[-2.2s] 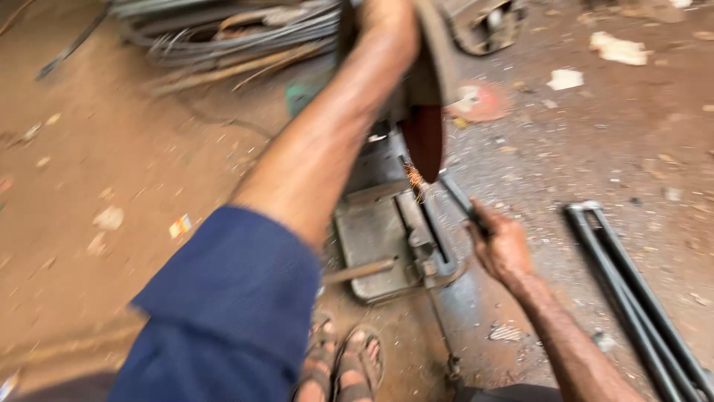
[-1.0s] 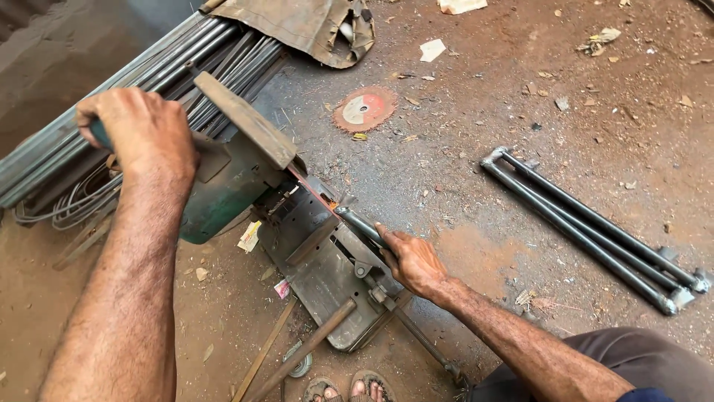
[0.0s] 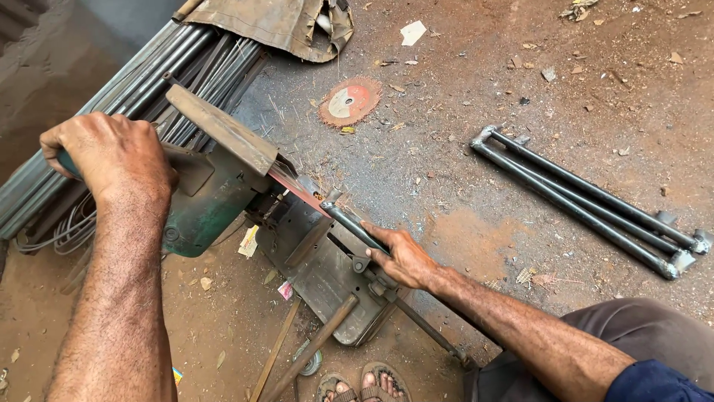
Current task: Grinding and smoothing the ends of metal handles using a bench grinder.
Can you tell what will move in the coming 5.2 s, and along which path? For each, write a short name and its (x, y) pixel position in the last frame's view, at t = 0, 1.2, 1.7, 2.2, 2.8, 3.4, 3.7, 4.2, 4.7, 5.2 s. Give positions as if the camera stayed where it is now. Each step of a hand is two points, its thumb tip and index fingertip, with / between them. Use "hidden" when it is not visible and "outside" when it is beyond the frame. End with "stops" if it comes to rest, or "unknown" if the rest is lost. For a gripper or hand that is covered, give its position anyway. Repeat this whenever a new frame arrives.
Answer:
dark metal tube handle: (411, 270) (417, 264) (419, 262) (442, 240) (418, 269) (413, 277) (419, 291) (421, 274) (422, 273) (421, 266)
left hand: (148, 175)/(102, 167) (142, 172)/(104, 170) (144, 176)/(111, 169) (165, 184)/(111, 178) (148, 175)/(115, 175) (152, 169)/(103, 165) (165, 161)/(104, 158) (159, 169)/(104, 156) (152, 169)/(112, 166) (154, 171)/(118, 166)
right hand: (370, 254)/(363, 224) (374, 252)/(371, 228) (395, 248)/(375, 219) (407, 237)/(373, 209) (390, 260)/(372, 226) (382, 267)/(369, 230) (381, 268)/(370, 232) (379, 258)/(374, 229) (381, 236)/(368, 239) (382, 236)/(375, 239)

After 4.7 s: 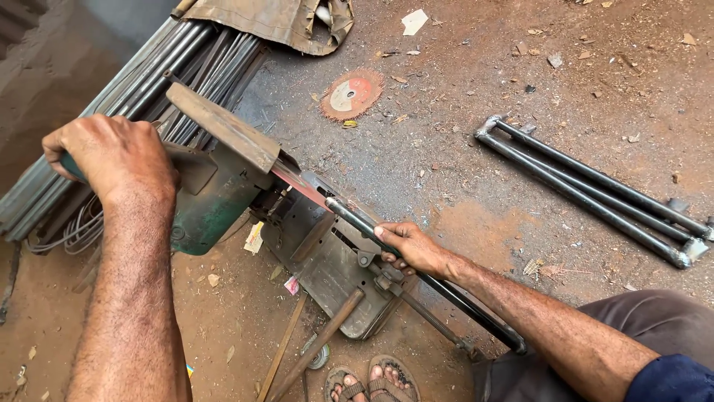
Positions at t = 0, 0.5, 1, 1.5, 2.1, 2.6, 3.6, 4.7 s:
dark metal tube handle: (422, 268) (420, 261) (421, 263) (417, 270) (413, 255) (415, 248) (430, 188) (387, 123)
left hand: (143, 172)/(101, 170) (145, 173)/(107, 169) (144, 161)/(97, 163) (140, 167)/(94, 154) (142, 169)/(95, 161) (143, 179)/(103, 173) (148, 168)/(117, 171) (167, 179)/(136, 163)
right hand: (379, 232)/(366, 235) (379, 232)/(374, 235) (379, 242)/(376, 230) (378, 250)/(377, 226) (377, 232)/(372, 224) (380, 219)/(378, 234) (378, 195)/(384, 200) (367, 183)/(377, 159)

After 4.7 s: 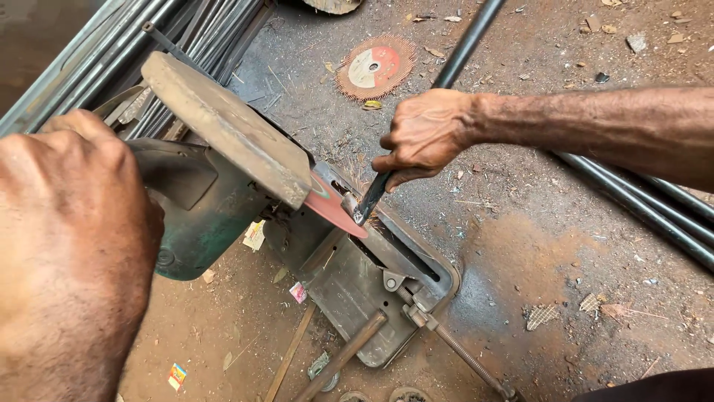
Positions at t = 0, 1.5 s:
dark metal tube handle: (426, 109) (453, 173)
left hand: (107, 198)/(47, 181) (134, 217)/(37, 138)
right hand: (394, 190)/(407, 156) (401, 207)/(412, 197)

